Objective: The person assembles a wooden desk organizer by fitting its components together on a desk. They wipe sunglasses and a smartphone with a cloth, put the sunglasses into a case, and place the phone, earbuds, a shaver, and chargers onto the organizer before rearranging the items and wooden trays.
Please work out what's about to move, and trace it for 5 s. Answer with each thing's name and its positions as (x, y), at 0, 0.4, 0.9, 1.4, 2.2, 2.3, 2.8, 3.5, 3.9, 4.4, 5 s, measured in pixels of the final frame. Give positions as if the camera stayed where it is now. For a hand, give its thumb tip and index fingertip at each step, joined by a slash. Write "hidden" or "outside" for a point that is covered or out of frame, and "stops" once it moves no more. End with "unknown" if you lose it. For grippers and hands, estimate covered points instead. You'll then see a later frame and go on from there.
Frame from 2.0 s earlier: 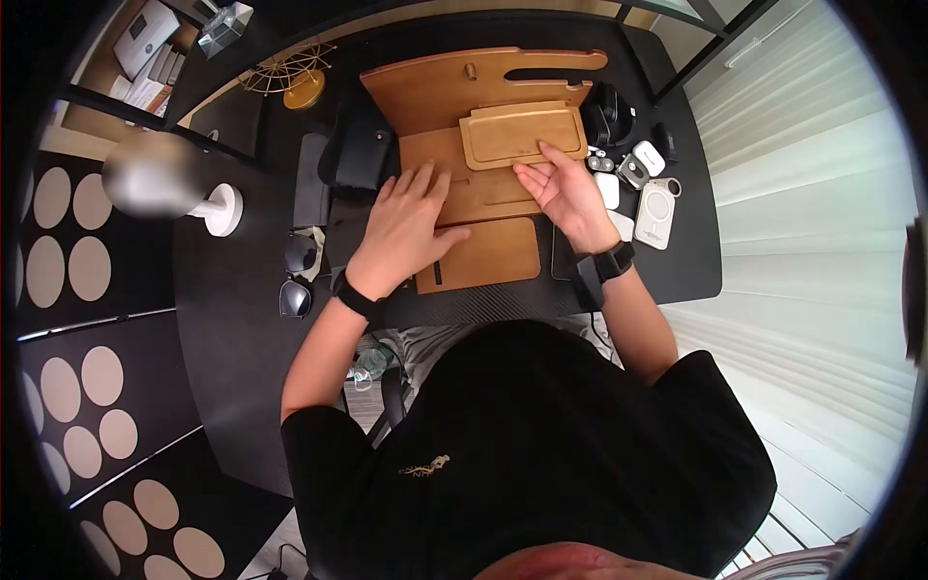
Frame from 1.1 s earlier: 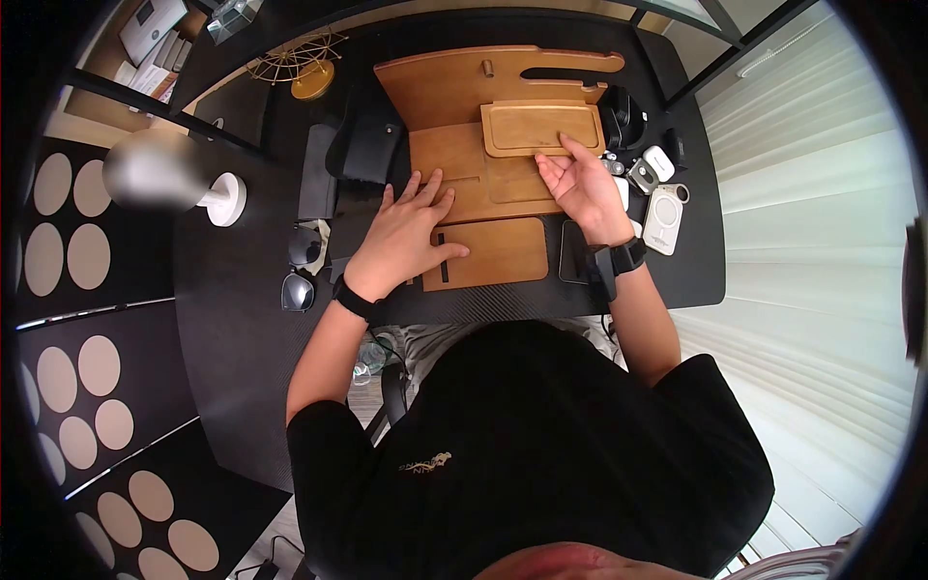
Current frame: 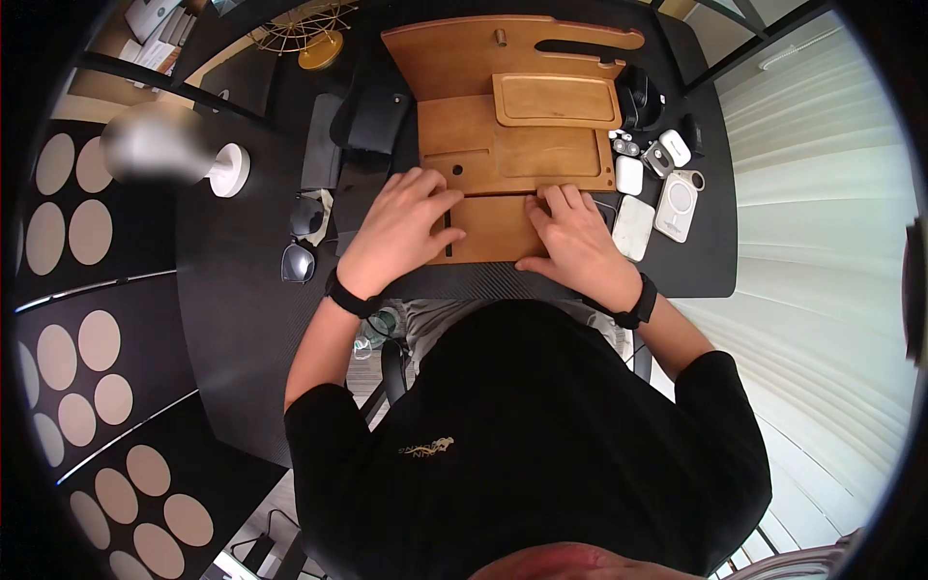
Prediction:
flat slotted wooden panel: (493, 229) (495, 243) (446, 114) (441, 101) stops
small notched wooden piece: hidden hidden (403, 226) (403, 226) (401, 234) (421, 240) (450, 158) stops
left hand: (454, 236)/(456, 196) (467, 243)/(471, 206) (427, 140)/(430, 122) (428, 126)/(429, 112) (379, 223)/(390, 212) (387, 231)/(392, 222) (426, 174)/(422, 165) (423, 164)/(418, 153) (410, 161)/(402, 145) (347, 210)/(339, 190) (283, 246)/(269, 234)
right hand: (531, 266)/(532, 202) (543, 269)/(524, 205) (595, 177)/(614, 114) (597, 175)/(614, 129) (563, 187)/(570, 153) (550, 197)/(557, 163) (488, 190)/(485, 147) (484, 158)/(481, 152) (487, 154)/(491, 149) (559, 169)/(561, 143) (570, 172)/(572, 147)

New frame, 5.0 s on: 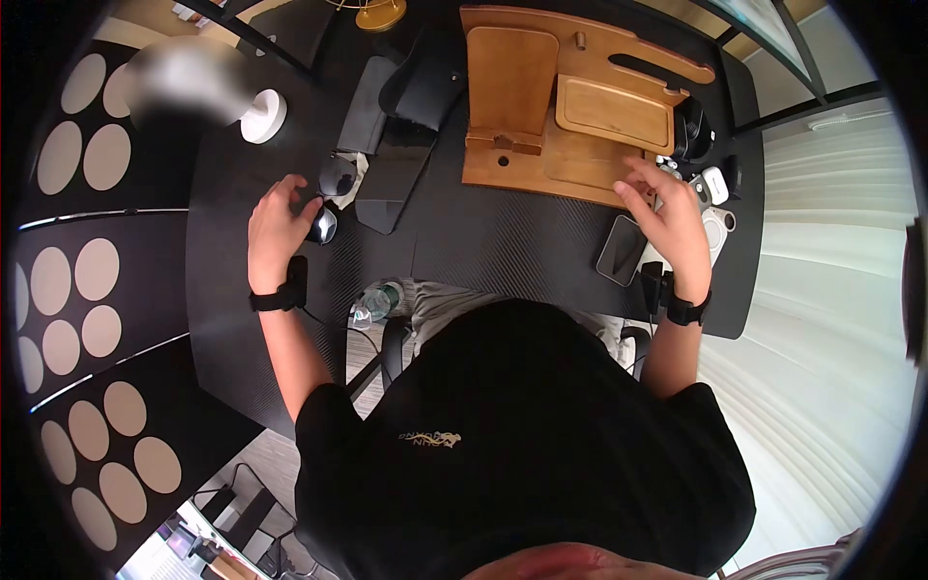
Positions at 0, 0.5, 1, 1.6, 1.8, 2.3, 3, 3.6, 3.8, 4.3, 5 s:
black sunglasses: (329, 202) (326, 204) (398, 178) (442, 172) (447, 174) (519, 227) (559, 175) (569, 167) (581, 161) (561, 155) (405, 173)
pale cleaning cloth: (349, 177) (349, 177) (349, 177) (349, 177) (349, 177) (349, 177) (346, 174) (321, 165) (424, 160) (536, 216) (503, 194)
left hand: (316, 201)/(303, 187) (317, 208)/(308, 207) (372, 192)/(378, 182) (446, 173)/(451, 163) (448, 177)/(449, 167) (505, 216)/(513, 200) (345, 184)/(337, 152) (325, 167)/(323, 164) (435, 176)/(433, 170) (531, 229)/(543, 188) (389, 167)/(417, 157)
right hand: (622, 187)/(628, 163) (621, 189)/(628, 164) (555, 211)/(556, 174) (575, 180)/(569, 172) (613, 186)/(604, 171) (577, 235)/(575, 219) (633, 191)/(624, 191) (645, 186)/(635, 177) (666, 184)/(653, 166) (644, 183)/(631, 168) (515, 224)/(514, 191)

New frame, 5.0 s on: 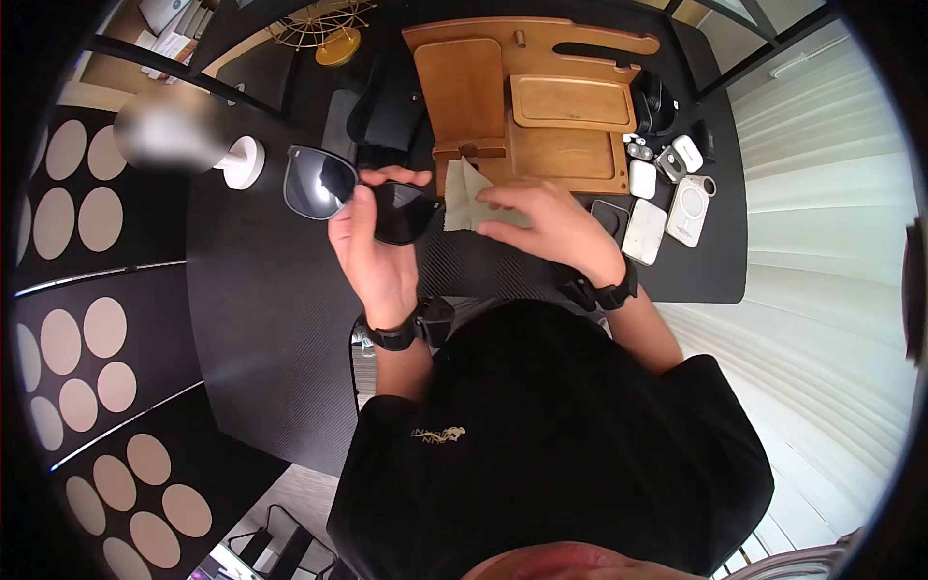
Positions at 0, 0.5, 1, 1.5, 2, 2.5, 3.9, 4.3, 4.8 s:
black sunglasses: (365, 191) (361, 193) (403, 186) (409, 186) (434, 185) (423, 188) (491, 231) (511, 217) (518, 216)
pale cleaning cloth: (473, 199) (483, 215) (482, 203) (498, 207) (544, 210) (515, 203) (502, 188) (564, 177) (559, 165)
left hand: (356, 190)/(381, 177) (355, 192)/(383, 173) (460, 202)/(445, 197) (465, 203)/(448, 193) (497, 217)/(473, 203) (489, 211)/(468, 199) (485, 219)/(512, 219) (518, 231)/(540, 244) (526, 229)/(540, 245)
right hand: (489, 225)/(484, 194) (490, 195)/(482, 187) (501, 212)/(509, 202) (532, 194)/(532, 191) (544, 186)/(541, 181) (526, 191)/(521, 184) (512, 239)/(520, 237) (606, 163)/(561, 164) (598, 153)/(557, 126)

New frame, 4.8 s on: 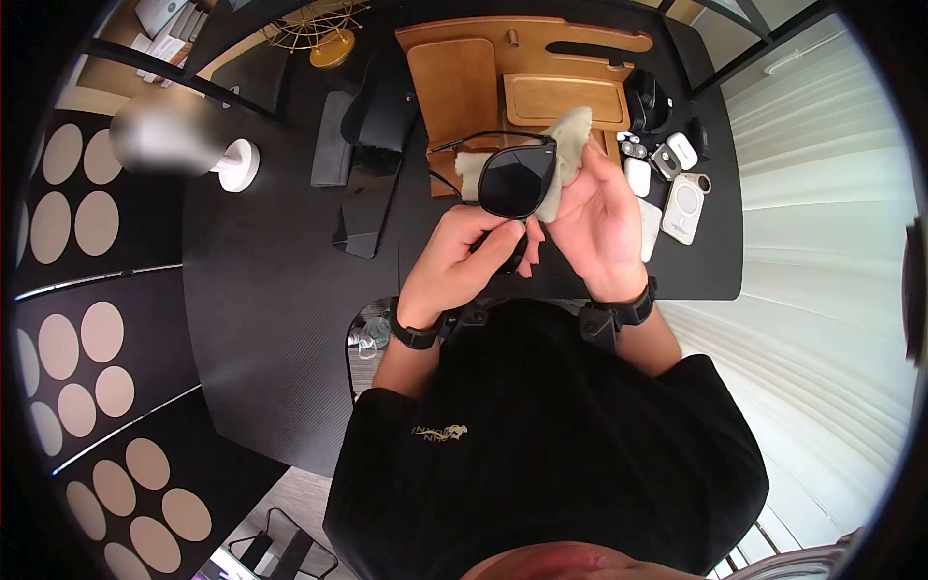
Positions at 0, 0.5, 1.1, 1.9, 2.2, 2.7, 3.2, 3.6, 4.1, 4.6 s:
black sunglasses: (513, 215) (524, 217) (519, 217) (519, 214) (524, 217) (516, 212) (444, 182) (431, 182) (432, 177) (455, 216)
pale cleaning cloth: (554, 162) (549, 176) (543, 196) (559, 195) (566, 178) (553, 195) (526, 154) (521, 182) (522, 180) (522, 168)
left hand: (521, 227)/(535, 243) (527, 230)/(539, 248) (521, 229)/(533, 243) (519, 229)/(533, 238) (525, 231)/(537, 242) (520, 225)/(534, 238) (455, 182)/(470, 130) (451, 196)/(439, 118) (449, 188)/(422, 117) (478, 208)/(489, 159)
right hand: (593, 151)/(552, 124) (613, 149)/(553, 93) (612, 143)/(522, 121) (654, 136)/(541, 123) (683, 133)/(556, 104) (628, 162)/(537, 127) (539, 206)/(521, 165) (511, 245)/(509, 176) (500, 263)/(509, 168) (518, 229)/(527, 156)

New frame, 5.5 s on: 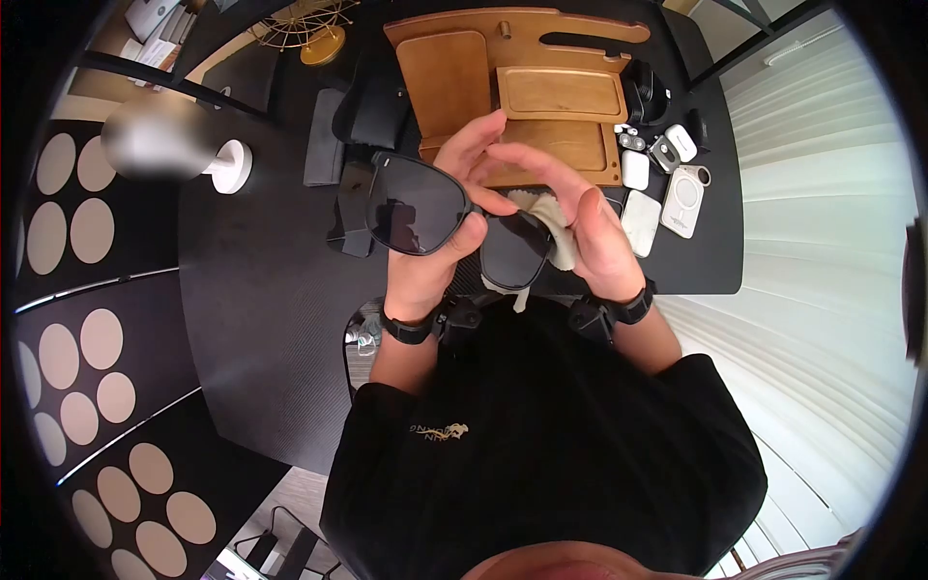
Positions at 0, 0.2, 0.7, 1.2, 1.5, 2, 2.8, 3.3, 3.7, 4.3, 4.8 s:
black sunglasses: (471, 222) (468, 222) (478, 220) (481, 221) (479, 223) (486, 219) (418, 188) (467, 180) (542, 110) (534, 134) (489, 153)
pale cleaning cloth: (548, 232) (551, 212) (548, 206) (547, 226) (548, 205) (546, 223) (532, 193) stops
left hand: (485, 230)/(516, 205) (482, 231)/(514, 214) (497, 228)/(520, 186) (503, 227)/(523, 211) (498, 232)/(522, 213) (508, 226)/(526, 208) (417, 187)/(447, 163) (484, 192)/(477, 148) (384, 181)/(401, 187) (451, 166)/(434, 128) (457, 202)/(433, 120)
right hand: (603, 190)/(493, 155) (609, 164)/(511, 140) (608, 147)/(510, 139) (584, 178)/(497, 151) (595, 149)/(513, 141) (584, 171)/(498, 157) (551, 173)/(559, 147) (542, 175)/(527, 172) (595, 157)/(578, 157) (594, 171)/(577, 177) (554, 188)/(548, 153)

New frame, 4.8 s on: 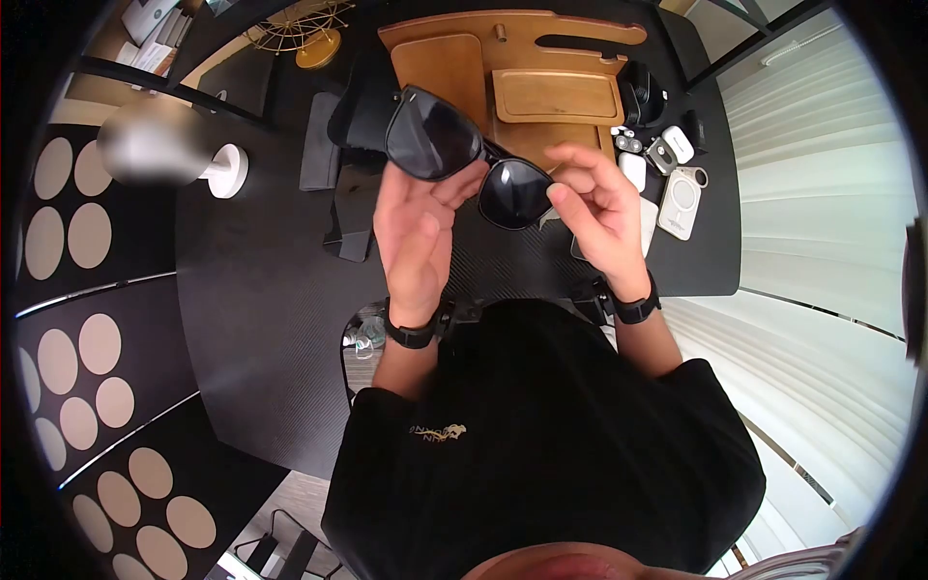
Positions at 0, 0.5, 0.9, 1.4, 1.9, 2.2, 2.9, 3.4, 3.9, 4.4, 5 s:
black sunglasses: (483, 159) (469, 166) (482, 162) (525, 137) (526, 138) (493, 181) (478, 250) (488, 262) hidden hidden hidden
black leather glasses case: (364, 112) (364, 112) (364, 112) (362, 112) (255, 163) (379, 235) (483, 240) (496, 251) (502, 242) (499, 211) (494, 224)
left hand: (450, 211)/(426, 126) (429, 174)/(399, 123) (380, 163)/(441, 116) (332, 113)/(317, 113) (172, 199)/(170, 192) (285, 218)/(282, 206) (404, 221)/(409, 207) (409, 221)/(414, 207) (425, 241)/(438, 215) (448, 222)/(440, 177) (458, 230)/(447, 197)
right hand: (549, 195)/(542, 158) (535, 189)/(527, 152) (546, 182)/(529, 164) (588, 155)/(572, 129) (593, 163)/(580, 132) (567, 191)/(554, 148) (548, 241)/(535, 217) (551, 261)/(540, 196) (571, 213)/(550, 190) (554, 245)/(532, 191) (552, 256)/(524, 222)

